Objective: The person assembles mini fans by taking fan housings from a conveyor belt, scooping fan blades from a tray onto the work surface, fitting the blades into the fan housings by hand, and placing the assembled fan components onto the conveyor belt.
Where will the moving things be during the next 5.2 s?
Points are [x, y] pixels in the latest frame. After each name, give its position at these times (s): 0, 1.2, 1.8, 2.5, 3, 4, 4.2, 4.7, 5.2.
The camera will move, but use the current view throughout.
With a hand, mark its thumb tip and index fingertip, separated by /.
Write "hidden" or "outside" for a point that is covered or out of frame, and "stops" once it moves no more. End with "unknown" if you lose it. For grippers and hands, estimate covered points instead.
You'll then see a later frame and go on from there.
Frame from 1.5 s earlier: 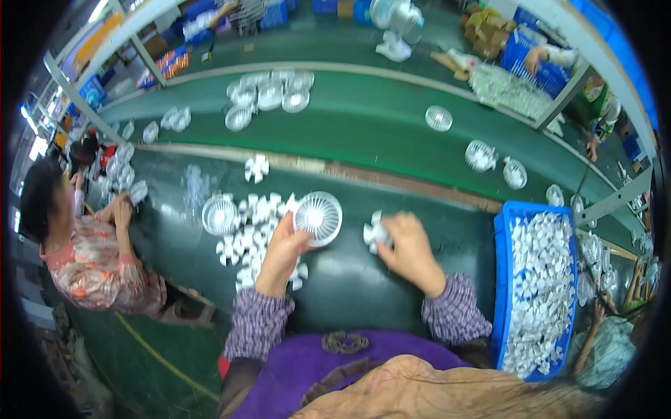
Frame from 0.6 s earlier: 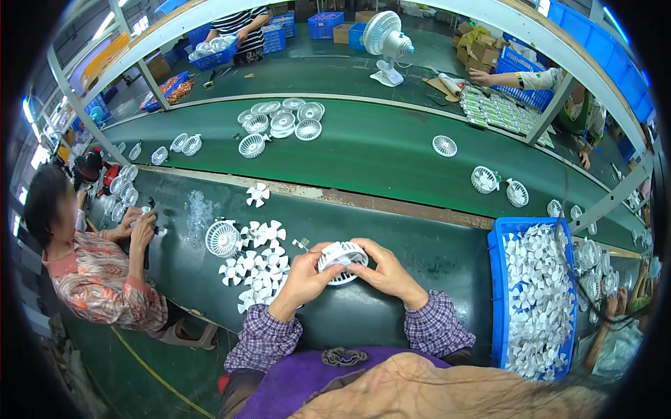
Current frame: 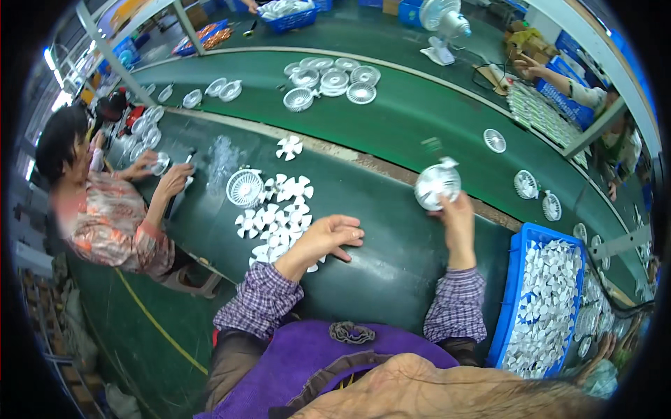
white round fan housing: [437, 186] [501, 186] stops
white round fan housing: [299, 100] [329, 108] [325, 110] [315, 160] [342, 225] [321, 216] stops
bunch of white fan blades: hidden hidden hidden hidden hidden [532, 323] [525, 326] [530, 318] [561, 304]
left hand: [356, 232]/[357, 224] [319, 101]/[315, 100] [303, 107]/[299, 113] [289, 153]/[278, 157] [334, 206]/[328, 197] [541, 290]/[541, 266] [535, 297]/[537, 260] [544, 308]/[539, 283] [570, 290]/[568, 301]
right hand: [442, 196]/[442, 187] [418, 216]/[424, 225] [420, 215]/[426, 223] [418, 211]/[423, 219] [422, 289]/[433, 277] [521, 362]/[556, 352] [488, 381]/[528, 363] [514, 331]/[547, 325] [551, 317]/[567, 301]

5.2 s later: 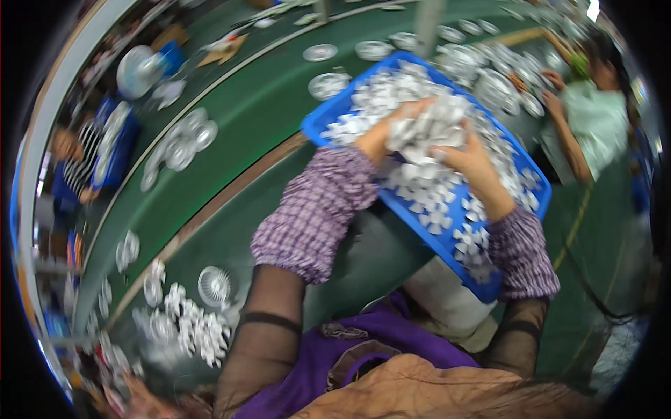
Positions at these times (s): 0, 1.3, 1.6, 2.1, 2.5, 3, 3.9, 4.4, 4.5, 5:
bunch of white fan blades: [430, 128] [236, 256] [228, 260] stops
bunch of white fan blades: hidden hidden hidden hidden hidden [400, 106] [431, 149] [425, 141] [423, 141] [442, 119]
left hand: [434, 102]/[448, 110] [223, 260]/[216, 236] [216, 237]/[206, 217] [361, 174]/[356, 166] [328, 197]/[317, 206] [388, 136]/[370, 100] [401, 125]/[370, 107] [419, 121]/[396, 110] [418, 118]/[397, 110] [437, 114]/[414, 103]
right hand: [433, 152]/[445, 113] [262, 272]/[229, 238] [288, 245]/[282, 233] [347, 216]/[331, 199] [345, 236]/[319, 214] [403, 85]/[415, 76] [465, 210]/[476, 149] [422, 164]/[449, 119] [418, 162]/[442, 117] [434, 155]/[450, 114]

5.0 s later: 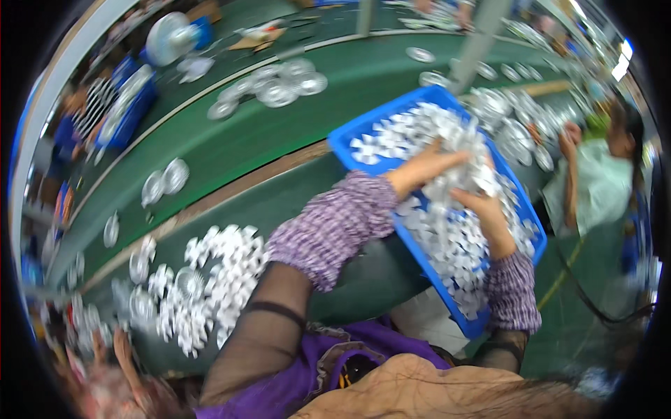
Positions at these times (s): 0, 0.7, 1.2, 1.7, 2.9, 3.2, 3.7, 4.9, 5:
bunch of white fan blades: [463, 159] [438, 142] [274, 210] [231, 257] [238, 265] stops
white round fan housing: [175, 176] [175, 176] [175, 176] [175, 176] [224, 146] [189, 197] [160, 241] [199, 230] [199, 232]
white round fan housing: [153, 188] [153, 188] [153, 188] [153, 188] [198, 152] [185, 178] [165, 213] stops
white fan blade: hidden hidden hidden hidden [275, 199] [273, 199] [274, 198] [205, 230] [203, 233]
left hand: [464, 155]/[441, 139] [433, 130]/[415, 117] [258, 210]/[256, 192] [219, 271]/[207, 251] [217, 153]/[213, 155] [180, 192]/[181, 185] [164, 243]/[170, 235] [210, 230]/[201, 219] [210, 233]/[202, 223]
right hand: [453, 194]/[475, 157] [419, 179]/[442, 125] [277, 254]/[273, 180] [260, 268]/[236, 235] [284, 190]/[285, 180] [278, 204]/[273, 191] [278, 204]/[276, 189] [216, 237]/[202, 224] [214, 238]/[203, 223]

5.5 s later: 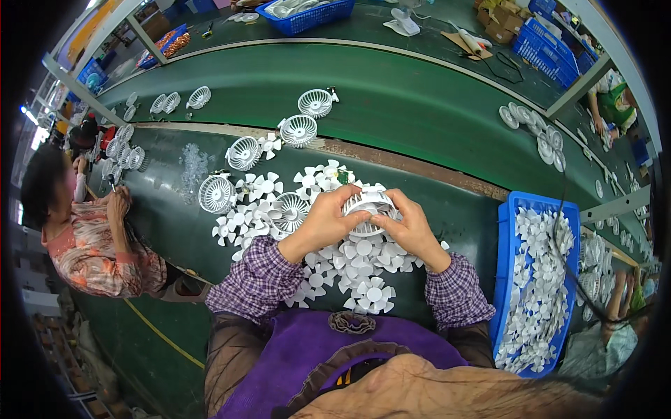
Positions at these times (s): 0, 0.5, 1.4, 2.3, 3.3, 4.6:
white round fan housing: [369, 213] [515, 153] stops
white round fan housing: [299, 130] [299, 130] [299, 130] [299, 130] [299, 130] [302, 161]
white round fan housing: [316, 103] [339, 96] [329, 98] [384, 178] [373, 208] [473, 135]
white fan blade: hidden hidden [419, 194] [374, 181] [373, 205] hidden
left hand: [368, 215]/[362, 194] [315, 100]/[307, 93] [317, 120]/[318, 110] [367, 199]/[376, 172] [371, 211]/[365, 194] [292, 170]/[301, 161]
right hand: [374, 219]/[378, 200] [441, 185]/[444, 174] [421, 205]/[427, 199] [380, 196]/[386, 173] [379, 212]/[381, 191] [433, 243]/[427, 226]

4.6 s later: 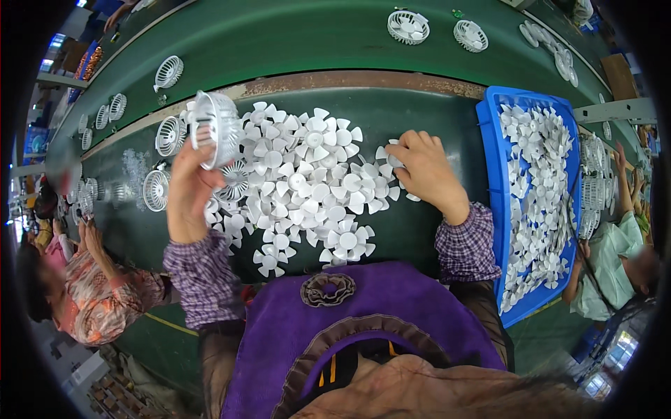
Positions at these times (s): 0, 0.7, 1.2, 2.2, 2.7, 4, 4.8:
white round fan housing: [214, 130] [256, 161] [290, 160] [316, 132] [448, 40] stops
white fan blade: [391, 159] [394, 119] [321, 149] [321, 121] hidden hidden hidden
left hand: [204, 146]/[215, 129] [248, 157]/[263, 140] [300, 171]/[307, 141] [312, 156]/[310, 132] [363, 191]/[361, 160] [61, 203]/[58, 202] [172, 42]/[172, 39]
right hand: [403, 168]/[391, 151] [398, 128]/[402, 110] [334, 163]/[334, 135] [332, 123]/[332, 105] [409, 125]/[408, 125] [426, 109]/[425, 111] [426, 111]/[427, 112]

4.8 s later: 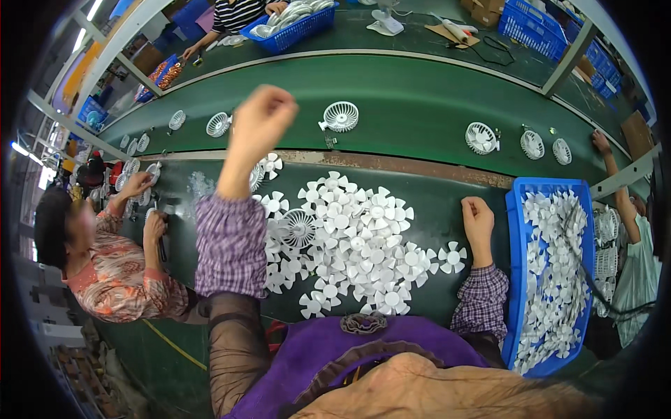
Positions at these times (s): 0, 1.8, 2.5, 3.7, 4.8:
white round fan housing: [341, 116] [329, 246] [346, 218] [415, 177] [447, 138]
white fan blade: [452, 257] [459, 232] [338, 229] hidden hidden
left hand: [291, 105]/[288, 103] [322, 241]/[330, 230] [347, 230]/[343, 212] [330, 276]/[331, 258] [311, 289]/[317, 286]
right hand: [465, 203]/[466, 203] [456, 243]/[458, 226] [350, 238]/[342, 218] [406, 192]/[401, 180] [419, 194]/[419, 183]

